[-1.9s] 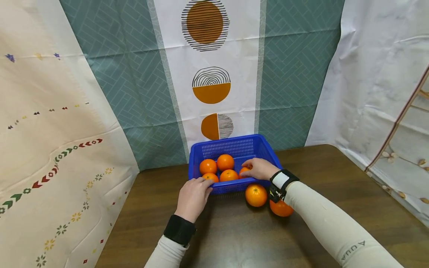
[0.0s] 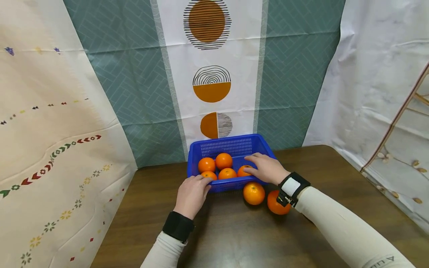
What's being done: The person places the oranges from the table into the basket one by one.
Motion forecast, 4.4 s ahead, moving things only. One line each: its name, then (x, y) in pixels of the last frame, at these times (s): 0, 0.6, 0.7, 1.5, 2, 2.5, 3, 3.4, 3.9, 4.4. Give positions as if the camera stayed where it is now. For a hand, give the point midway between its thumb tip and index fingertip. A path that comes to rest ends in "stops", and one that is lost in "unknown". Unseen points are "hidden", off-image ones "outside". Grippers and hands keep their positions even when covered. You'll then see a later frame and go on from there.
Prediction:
right hand: (242, 165) (247, 168) (247, 169) (250, 179) (253, 185) (263, 193) (278, 196) (291, 197) (298, 200) (299, 202)

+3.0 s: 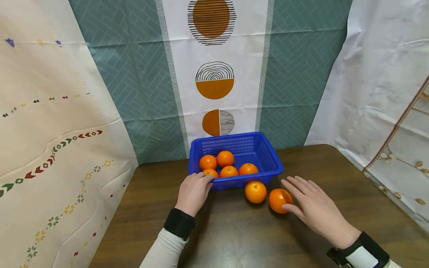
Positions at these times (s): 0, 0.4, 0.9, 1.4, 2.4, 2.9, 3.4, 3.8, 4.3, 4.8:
right hand: (280, 195) (293, 196) (300, 199) (302, 202) (304, 204) stops

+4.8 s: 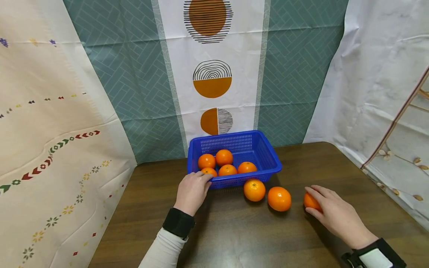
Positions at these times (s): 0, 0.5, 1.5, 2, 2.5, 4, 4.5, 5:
orange: (316, 202) (315, 198) (304, 179) (289, 169) (275, 160) (248, 149) (243, 148) (240, 148)
right hand: (305, 201) (303, 197) (292, 179) (278, 169) (265, 162) (238, 149) (233, 148) (232, 148)

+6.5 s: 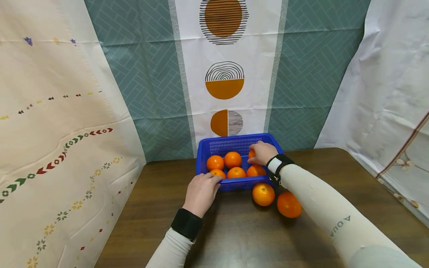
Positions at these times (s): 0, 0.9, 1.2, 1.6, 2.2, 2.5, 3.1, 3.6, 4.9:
right hand: (247, 155) (247, 157) (246, 156) (245, 157) (244, 157) (244, 157) (245, 154) (249, 155) (253, 170)

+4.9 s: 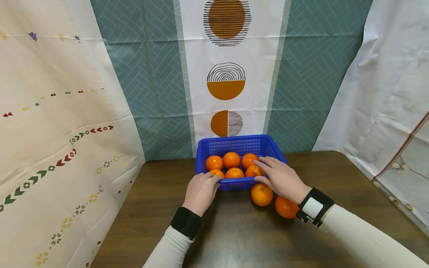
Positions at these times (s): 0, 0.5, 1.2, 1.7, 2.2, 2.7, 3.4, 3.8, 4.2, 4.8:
right hand: (253, 171) (257, 179) (262, 188) (269, 197) (273, 203) (274, 206) (274, 207) stops

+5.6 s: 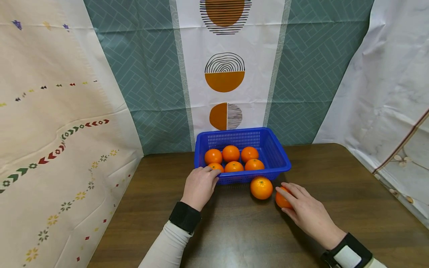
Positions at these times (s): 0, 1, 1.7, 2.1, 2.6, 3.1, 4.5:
orange: (287, 197) (287, 195) (287, 191) (287, 187) (286, 181) (285, 175) (273, 153)
right hand: (278, 201) (277, 199) (277, 195) (276, 189) (276, 184) (276, 177) (265, 153)

